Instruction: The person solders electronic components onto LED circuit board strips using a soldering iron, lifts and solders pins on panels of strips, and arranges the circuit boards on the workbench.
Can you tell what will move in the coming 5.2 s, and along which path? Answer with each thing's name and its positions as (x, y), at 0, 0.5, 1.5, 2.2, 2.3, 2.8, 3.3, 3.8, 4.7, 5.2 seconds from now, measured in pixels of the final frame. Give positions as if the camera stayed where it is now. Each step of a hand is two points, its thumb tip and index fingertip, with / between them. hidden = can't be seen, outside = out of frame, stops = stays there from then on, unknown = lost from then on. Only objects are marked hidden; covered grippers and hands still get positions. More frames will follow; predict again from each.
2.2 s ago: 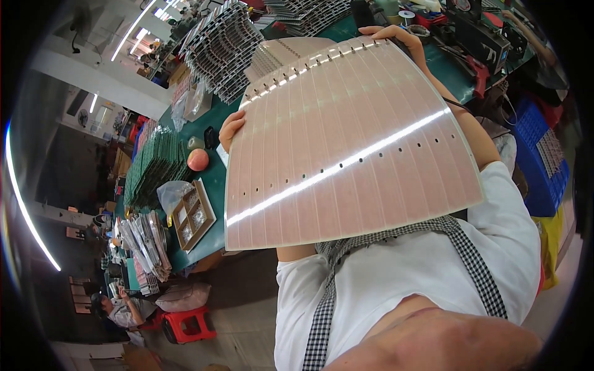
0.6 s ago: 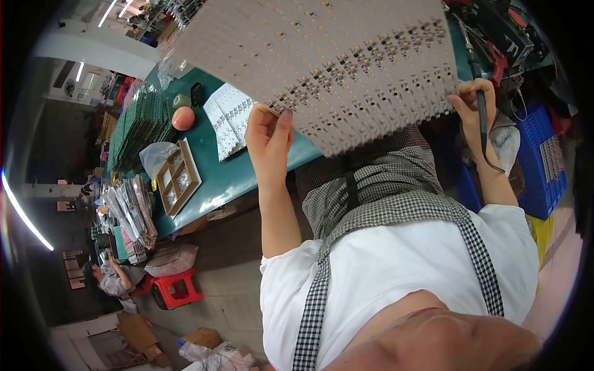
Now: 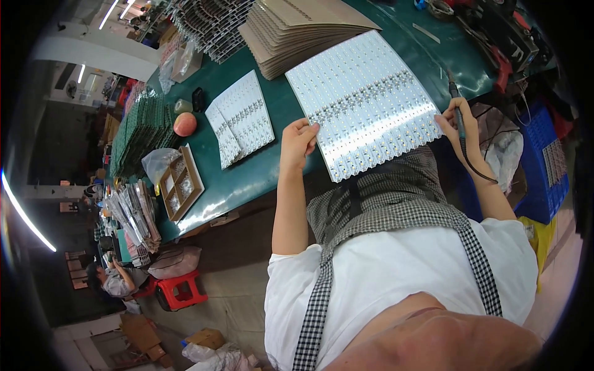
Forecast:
soldering iron: (456, 102) (437, 94) (437, 93) (452, 91) (469, 87) (499, 95) (493, 94) (448, 136) (475, 106) (488, 71)
thin solder wire: hidden hidden hidden hidden hidden hidden hidden hidden (302, 222) (361, 183)
left hand: (319, 125)/(318, 127) (315, 114)/(309, 110) (309, 111)/(295, 103) (333, 193)/(326, 197) (328, 189)/(328, 188) (332, 114)/(337, 114) (313, 200)/(316, 202) (240, 222)/(262, 247) (160, 279)/(177, 283) (191, 300)/(198, 291)
right hand: (438, 117)/(449, 111) (421, 104)/(430, 96) (421, 99)/(427, 93) (439, 87)/(443, 82) (454, 82)/(459, 81) (492, 79)/(492, 76) (485, 72)/(484, 72) (427, 120)/(436, 113) (463, 138)/(477, 131) (480, 105)/(493, 93)

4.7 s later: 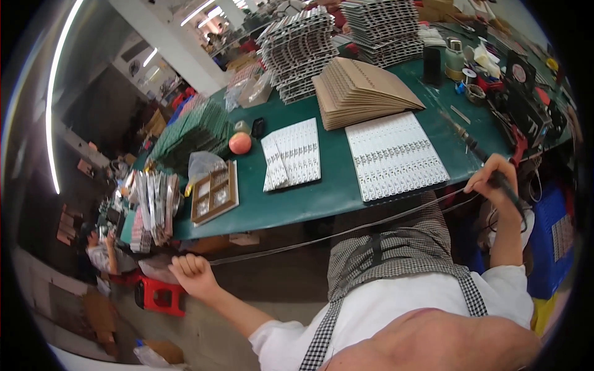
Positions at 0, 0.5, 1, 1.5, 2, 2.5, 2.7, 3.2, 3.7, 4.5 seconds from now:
soldering iron: (484, 160) (498, 137) (482, 153) (456, 161) (490, 141) (493, 135) (491, 133) (497, 127) (409, 162) (394, 170)
thin solder wire: (339, 235) (384, 235) (435, 183) (432, 187) (403, 189) (381, 216) (376, 236) (387, 233) (402, 186) (388, 192)
left hand: (165, 262)/(181, 273) (176, 307)/(187, 300) (281, 276)/(268, 291) (412, 196)/(415, 194) (277, 210)/(281, 216) (226, 278)/(229, 280) (234, 300)/(235, 297) (247, 295)/(250, 299) (400, 189)/(403, 175) (385, 197)/(386, 198)
right hand: (474, 185)/(486, 180) (490, 165)/(502, 155) (469, 174)/(481, 169) (448, 186)/(457, 179) (482, 159)/(491, 154) (485, 153)/(492, 144) (485, 153)/(491, 145) (490, 149)/(498, 141) (412, 187)/(409, 178) (398, 190)/(395, 182)

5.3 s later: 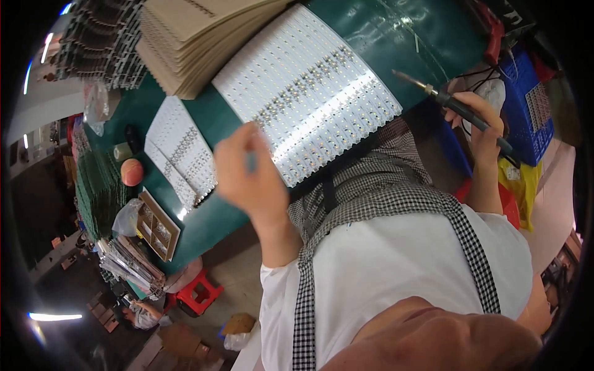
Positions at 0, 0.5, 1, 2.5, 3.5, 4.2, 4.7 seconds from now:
soldering iron: (455, 105) (449, 106) (444, 102) (445, 101) (433, 107) stops
thin solder wire: (353, 126) (373, 96) (372, 95) (370, 97) (368, 98) (368, 96) (358, 103)
left hand: (256, 133)/(252, 126) (362, 110)/(361, 105) (365, 106)/(365, 100) (367, 106)/(365, 102) (361, 107)/(361, 104) (363, 110)/(361, 103) (353, 110)/(353, 106)
right hand: (498, 130)/(453, 94) (449, 108)/(446, 97) (443, 93)/(440, 94) (445, 95)/(443, 92) (426, 101)/(425, 98) (429, 99)/(427, 96) (432, 100)/(430, 96)

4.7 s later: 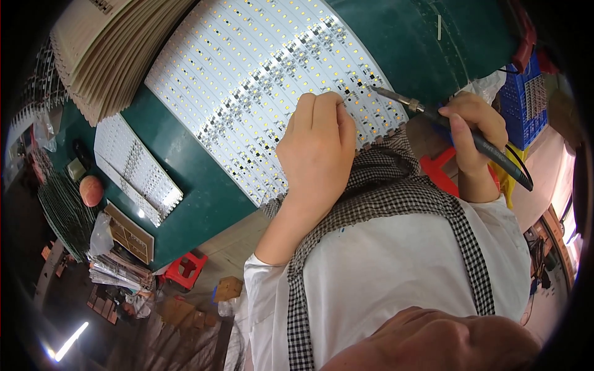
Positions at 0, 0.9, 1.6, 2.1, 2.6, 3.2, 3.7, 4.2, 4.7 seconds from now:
soldering iron: (452, 126) (439, 131) (429, 135) (423, 142) (429, 132) (477, 90) outside (450, 94) (447, 90)
thin solder wire: (346, 98) (353, 100) (339, 106) (340, 105) (337, 105) (331, 108) (333, 111) (340, 103) (351, 96)
left hand: (338, 108)/(338, 103) (344, 113)/(344, 108) (331, 116)/(330, 112) (332, 117)/(331, 111) (330, 116)/(329, 112) (320, 123)/(320, 114) (319, 128)/(318, 122) (331, 120)/(328, 114) (343, 112)/(341, 108)
right hand: (449, 114)/(447, 107) (431, 122)/(431, 114) (423, 125)/(423, 120) (417, 134)/(417, 129) (427, 119)/(425, 117) (478, 78)/(481, 75) unknown

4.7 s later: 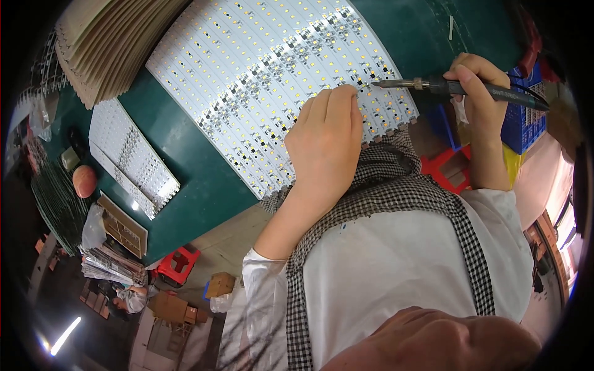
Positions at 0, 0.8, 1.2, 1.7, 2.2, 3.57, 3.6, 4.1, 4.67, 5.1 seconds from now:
soldering iron: (457, 88) (447, 92) (446, 91) (438, 126) (430, 127) (423, 120) (420, 130) (414, 142) (417, 145) (402, 147)
thin solder wire: (362, 88) (350, 95) (351, 95) (335, 105) (337, 103) (325, 109) (324, 109) (326, 109) (314, 116) (314, 117)
left hand: (353, 103)/(352, 99) (337, 108)/(338, 101) (343, 110)/(343, 104) (324, 120)/(323, 115) (330, 118)/(328, 113) (322, 122)/(320, 117) (320, 123)/(317, 118) (320, 121)/(319, 119) (310, 127)/(306, 123) (308, 128)/(307, 122)
right hand: (457, 69)/(449, 76) (439, 73)/(432, 81) (438, 74)/(431, 80) (438, 131)/(429, 109) (425, 130)/(421, 110) (428, 143)/(427, 119) (424, 149)/(422, 123) (417, 136)/(413, 127) (424, 139)/(419, 130) (406, 142)/(401, 133)

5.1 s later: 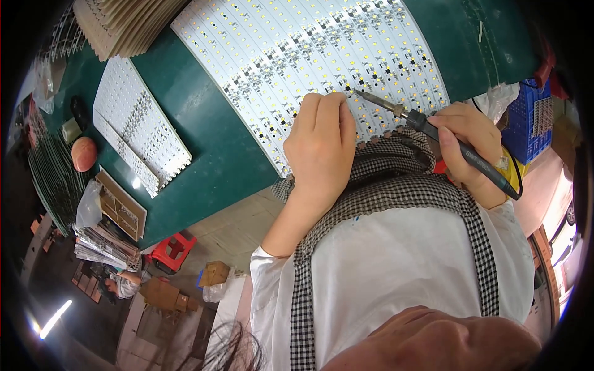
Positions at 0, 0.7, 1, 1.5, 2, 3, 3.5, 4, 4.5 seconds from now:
soldering iron: (438, 134) (451, 128) (450, 128) (452, 133) (458, 111) (461, 105) (431, 134) (427, 136) (424, 144)
thin solder wire: (350, 96) (356, 93) (364, 88) (342, 103) (358, 89) (358, 92) (337, 102) (339, 99) (323, 109)
left hand: (342, 106)/(342, 100) (348, 104)/(347, 98) (357, 101)/(356, 94) (334, 113)/(334, 108) (349, 104)/(348, 98) (351, 105)/(350, 102) (327, 114)/(327, 109) (332, 112)/(331, 108) (317, 116)/(315, 112)
right hand: (441, 129)/(438, 120) (456, 122)/(451, 113) (454, 121)/(452, 115) (460, 129)/(456, 120) (468, 108)/(462, 98) (468, 97)/(460, 94) (434, 128)/(430, 119) (427, 130)/(425, 120) (430, 137)/(427, 130)

